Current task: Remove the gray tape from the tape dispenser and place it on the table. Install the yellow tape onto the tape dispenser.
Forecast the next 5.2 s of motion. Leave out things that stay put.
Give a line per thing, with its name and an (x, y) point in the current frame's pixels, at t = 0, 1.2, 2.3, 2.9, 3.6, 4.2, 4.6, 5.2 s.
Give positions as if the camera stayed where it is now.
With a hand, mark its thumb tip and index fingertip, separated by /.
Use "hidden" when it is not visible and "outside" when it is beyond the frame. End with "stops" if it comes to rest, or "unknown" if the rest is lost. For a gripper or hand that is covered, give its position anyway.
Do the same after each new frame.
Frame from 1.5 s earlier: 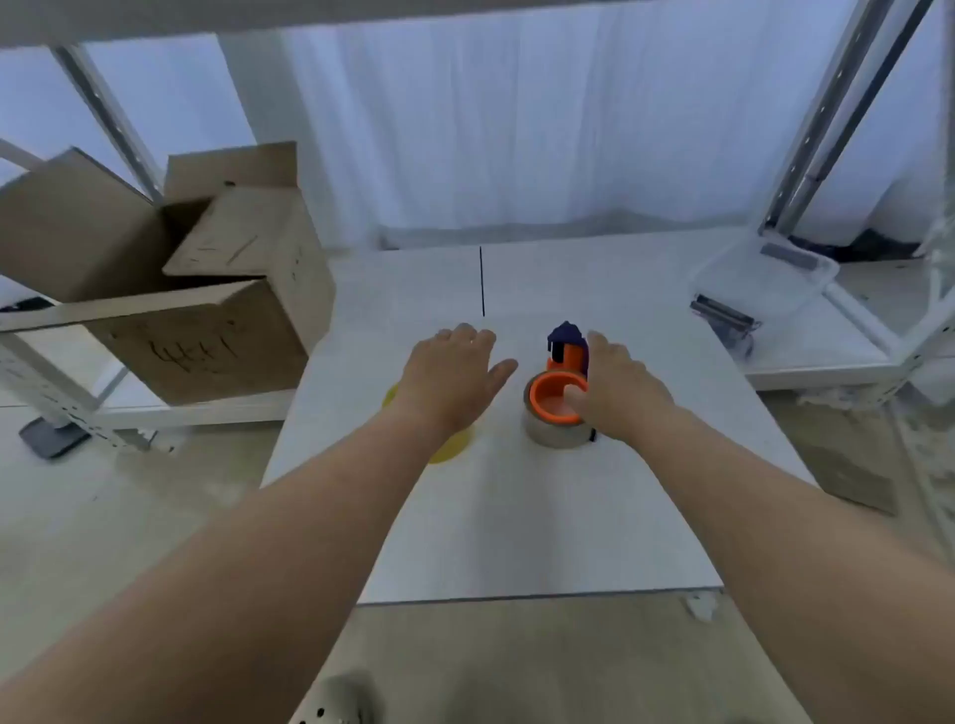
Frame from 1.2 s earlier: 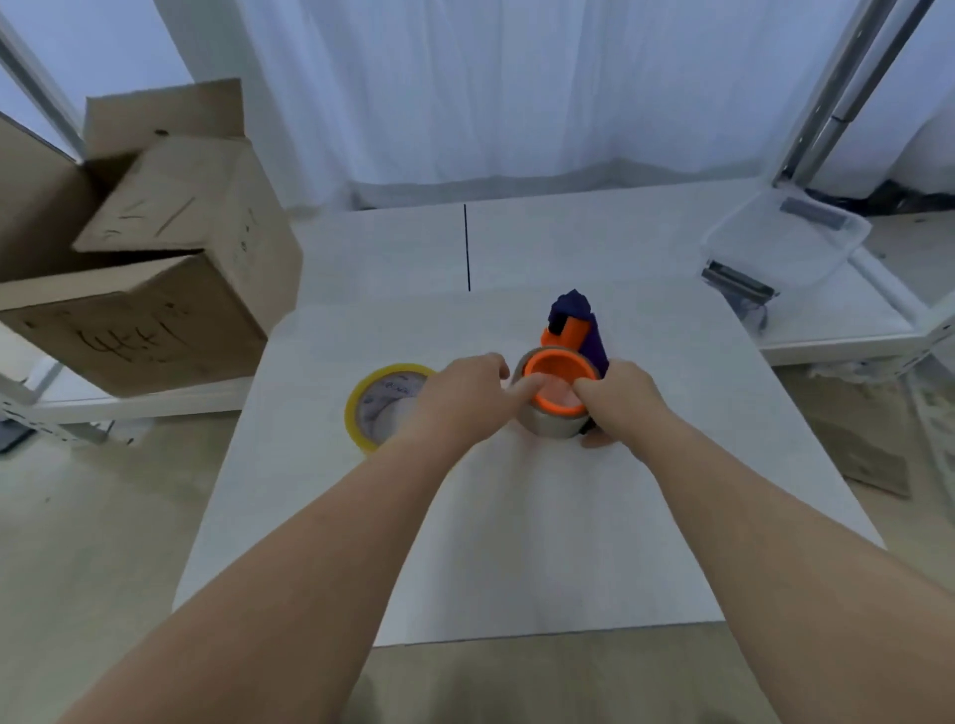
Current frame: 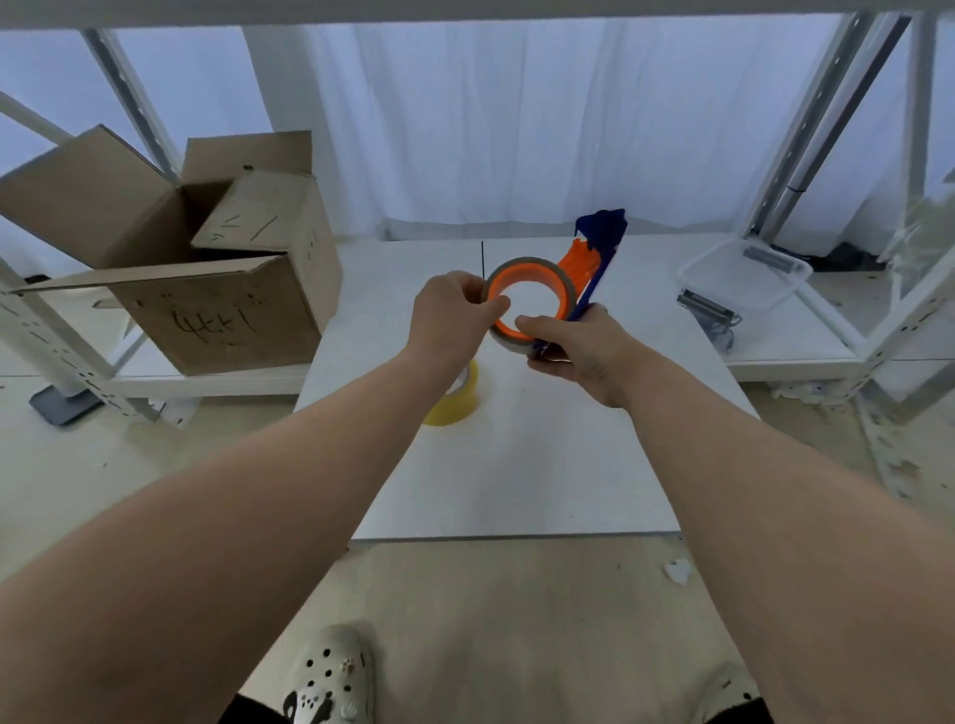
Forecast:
orange and blue tape dispenser: (570, 279) (547, 313) (523, 329) (529, 323) (519, 319) (595, 345) (594, 348) (571, 365)
gray tape roll: (530, 303) (495, 332) (480, 374) (475, 349) (472, 338) (476, 330) (524, 317) (513, 341)
left hand: (506, 293)/(497, 293) (473, 318)/(476, 280) (530, 333)/(478, 319) (526, 348)/(481, 276) (482, 393)/(479, 281) (483, 373)/(470, 286) (539, 346)/(515, 295) (507, 378)/(489, 329)
right hand: (514, 323)/(540, 311) (548, 321)/(573, 304) (518, 322)/(551, 290) (538, 305)/(556, 288) (527, 285)/(559, 275) (593, 293)/(623, 284) (603, 300)/(630, 306) (584, 317)/(585, 338)

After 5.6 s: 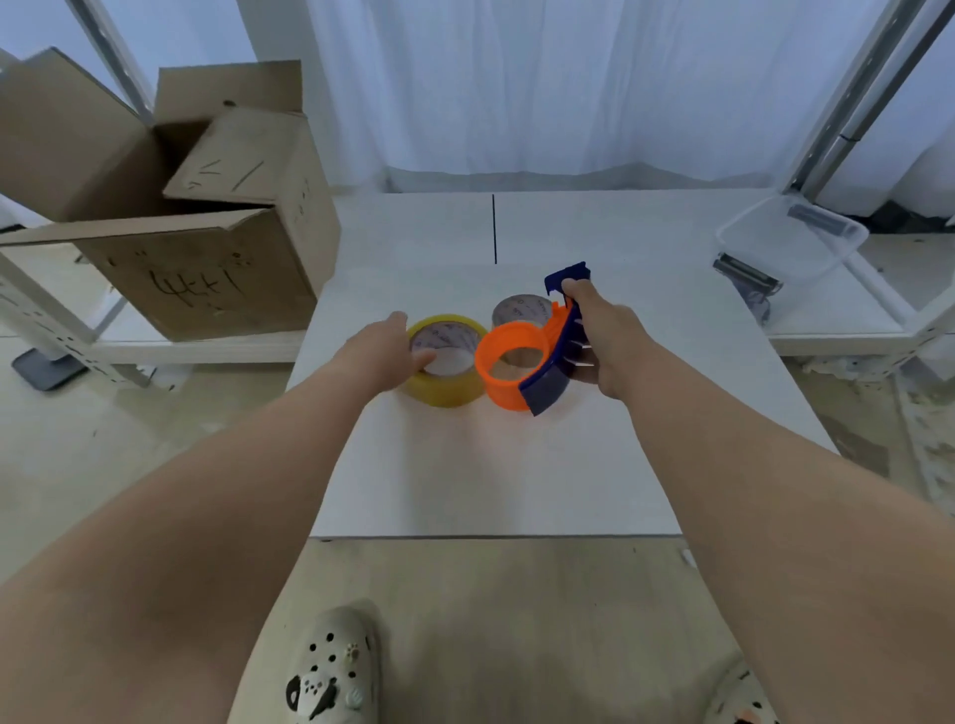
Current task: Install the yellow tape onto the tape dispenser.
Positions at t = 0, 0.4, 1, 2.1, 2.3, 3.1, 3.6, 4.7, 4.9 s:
orange and blue tape dispenser: (539, 345) (524, 364) (565, 298) (571, 265) (555, 281) (573, 277) (535, 275) (566, 272) (562, 299)
yellow tape roll: (445, 360) (442, 371) (449, 293) (509, 349) (488, 347) (507, 323) (489, 325) (522, 327) (542, 355)
left hand: (433, 353)/(401, 328) (416, 367)/(408, 352) (411, 283)/(404, 269) (490, 294)/(485, 279) (467, 294)/(468, 271) (504, 262)/(469, 273) (481, 237)/(447, 285) (499, 261)/(519, 249) (515, 292)/(529, 279)
right hand: (558, 287)/(556, 311) (542, 297)/(565, 321) (566, 276)/(590, 262) (556, 288)/(593, 243) (554, 304)/(579, 267) (586, 240)/(599, 264) (533, 285)/(553, 255) (559, 303)/(557, 245) (552, 329)/(567, 266)

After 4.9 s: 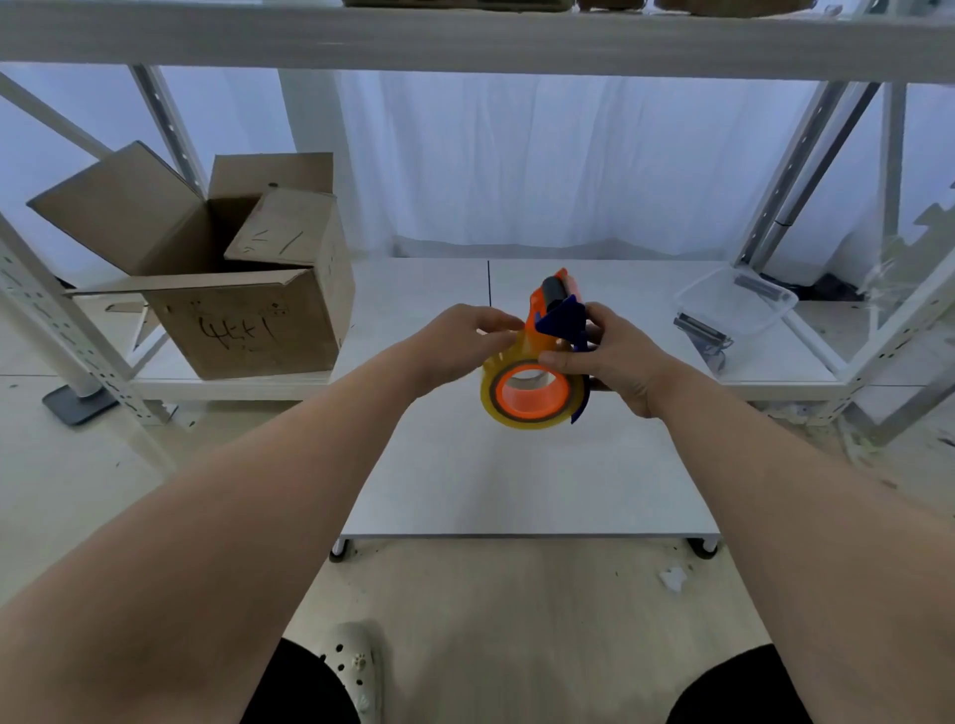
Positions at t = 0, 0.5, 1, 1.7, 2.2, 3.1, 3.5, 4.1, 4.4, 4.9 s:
orange and blue tape dispenser: (548, 340) (551, 325) (555, 324) (546, 303) (559, 300) (574, 279) (553, 282) (565, 258) (563, 271) (539, 271)
yellow tape roll: (533, 382) (525, 367) (531, 361) (518, 335) (528, 333) (531, 311) (523, 314) (521, 285) (528, 301) (518, 310)
left hand: (513, 333)/(523, 326) (520, 319)/(507, 338) (533, 309)/(514, 339) (512, 296)/(487, 304) (497, 302)/(492, 310) (502, 268)/(514, 296) (504, 265)/(498, 300) (480, 253)/(502, 293) (483, 264)/(492, 305) (500, 277)/(505, 254)
right hand: (540, 361)/(551, 317) (544, 337)/(548, 295) (550, 333)/(564, 293) (538, 315)/(563, 272) (554, 311)/(571, 270) (572, 283)/(577, 261) (537, 292)/(569, 257) (555, 272)/(576, 240) (549, 282)/(582, 249) (525, 274)/(566, 248)

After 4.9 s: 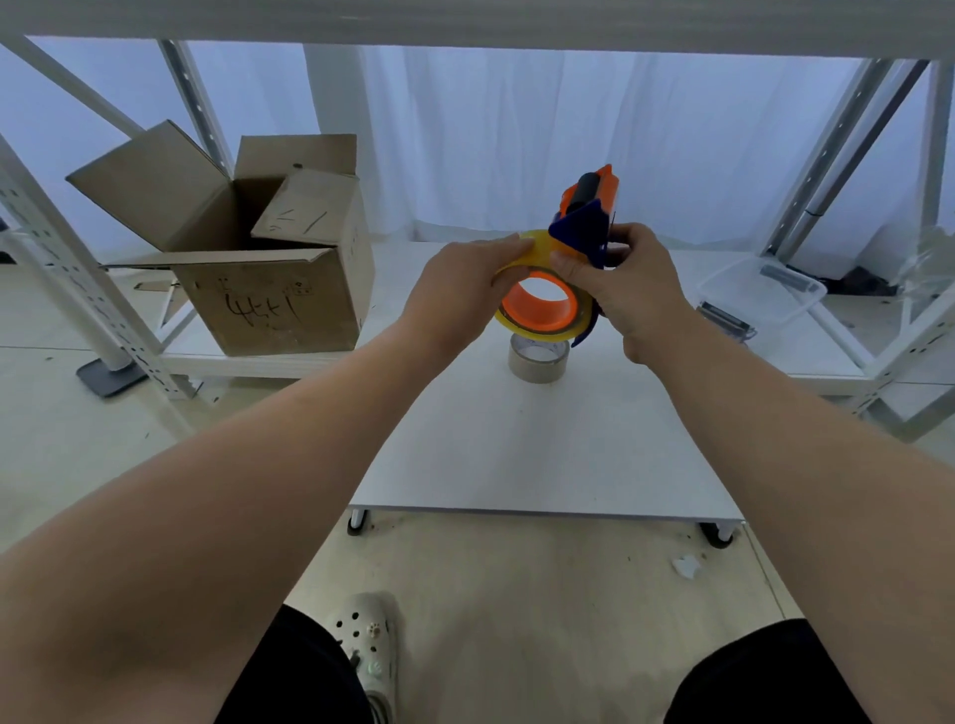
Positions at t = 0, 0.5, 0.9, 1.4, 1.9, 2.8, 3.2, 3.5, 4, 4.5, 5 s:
orange and blue tape dispenser: (566, 249) (562, 258) (590, 235) (573, 245) (595, 243) (546, 249) (560, 245) (569, 257) (537, 258) (561, 258) (517, 248)
yellow tape roll: (543, 288) (538, 299) (543, 270) (538, 280) (550, 285) (531, 299) (540, 303) (557, 313) (523, 317) (540, 313) (526, 305)
left hand: (527, 253)/(531, 231) (527, 274)/(523, 218) (508, 256)/(499, 237) (511, 255)/(511, 217) (536, 219)/(532, 256) (545, 284)/(546, 279) (552, 260)/(548, 275) (577, 306)/(564, 302) (530, 253)/(508, 279) (541, 298)/(534, 296) (502, 251)/(495, 290)
right hand: (552, 251)/(593, 226) (552, 262)/(582, 232) (581, 245)/(604, 220) (562, 255)/(595, 221) (602, 251)/(593, 226) (556, 248)/(548, 283) (555, 262)/(543, 277) (574, 266)/(571, 273) (536, 288)/(537, 295) (550, 268)/(552, 291) (515, 285)/(520, 286)

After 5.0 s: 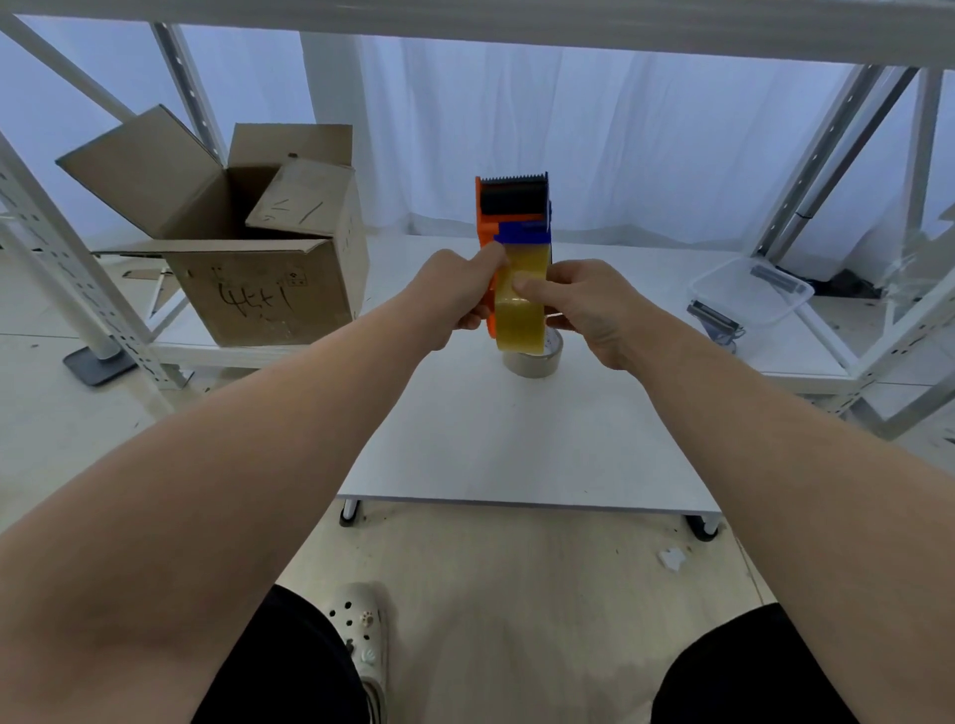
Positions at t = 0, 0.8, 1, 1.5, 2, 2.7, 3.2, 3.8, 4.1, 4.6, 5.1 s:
orange and blue tape dispenser: (515, 242) (524, 254) (516, 255) (529, 264) (504, 263) (507, 257) (530, 254) (527, 245) (531, 245) (563, 267) (575, 250)
yellow tape roll: (522, 299) (516, 315) (511, 316) (524, 322) (499, 319) (510, 313) (530, 309) (537, 300) (542, 301) (547, 312) (556, 301)
left hand: (500, 245)/(492, 283) (509, 268)/(496, 291) (499, 257)/(490, 290) (513, 294)/(508, 294) (490, 256)/(479, 286) (496, 250)/(487, 285) (528, 261)/(512, 279) (526, 250)/(518, 271) (531, 249)/(522, 273) (538, 285)/(538, 271) (533, 277)/(531, 277)
right hand: (512, 279)/(517, 280) (524, 270)/(530, 290) (517, 275)/(525, 292) (530, 278)/(536, 291) (503, 311)/(509, 303) (509, 320)/(512, 297) (541, 293)/(540, 283) (546, 286)/(549, 275) (549, 264)/(558, 268) (557, 265)/(563, 275) (553, 277)/(571, 270)

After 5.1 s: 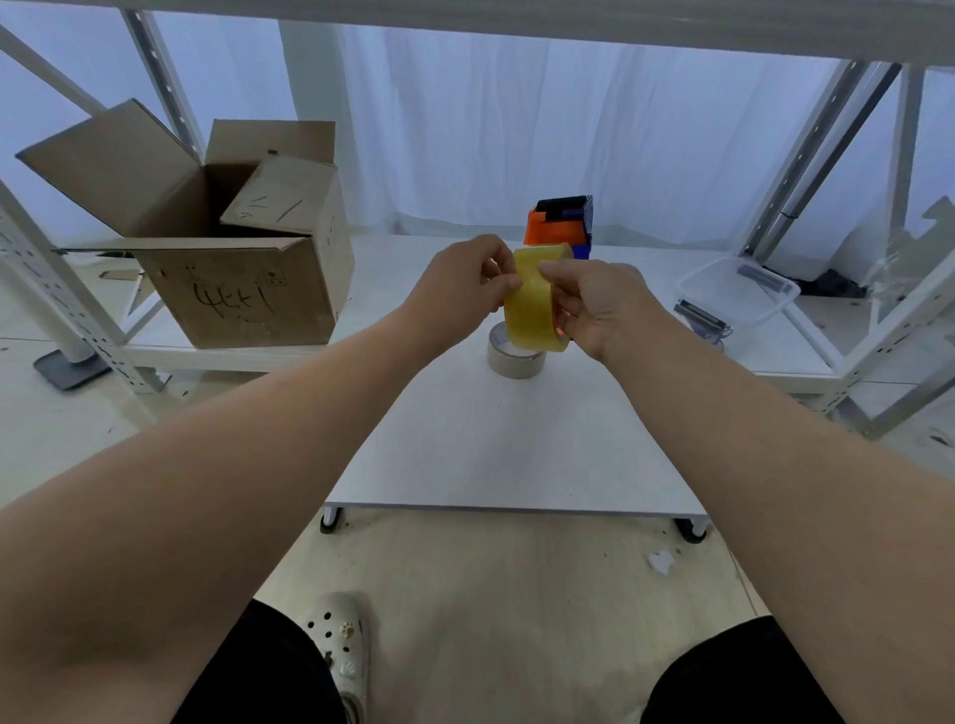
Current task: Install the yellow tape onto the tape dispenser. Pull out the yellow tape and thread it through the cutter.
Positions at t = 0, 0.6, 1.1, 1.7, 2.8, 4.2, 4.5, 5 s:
orange and blue tape dispenser: (557, 246) (562, 252) (566, 248) (560, 244) (506, 319) (487, 337) (473, 331) (474, 331)
yellow tape roll: (537, 299) (544, 304) (542, 296) (537, 298) (535, 321) (516, 340) (504, 335) (503, 334)
left hand: (512, 274)/(510, 274) (521, 272)/(521, 266) (521, 263)/(523, 254) (514, 262)/(520, 252) (515, 323)/(516, 265) (500, 361)/(509, 295) (486, 355)/(493, 289) (486, 356)/(495, 287)
right hand: (534, 274)/(553, 267) (534, 269)/(563, 261) (535, 269)/(562, 261) (530, 268)/(556, 261) (490, 286)/(528, 256) (501, 316)/(509, 278) (505, 320)/(506, 268) (506, 323)/(509, 269)

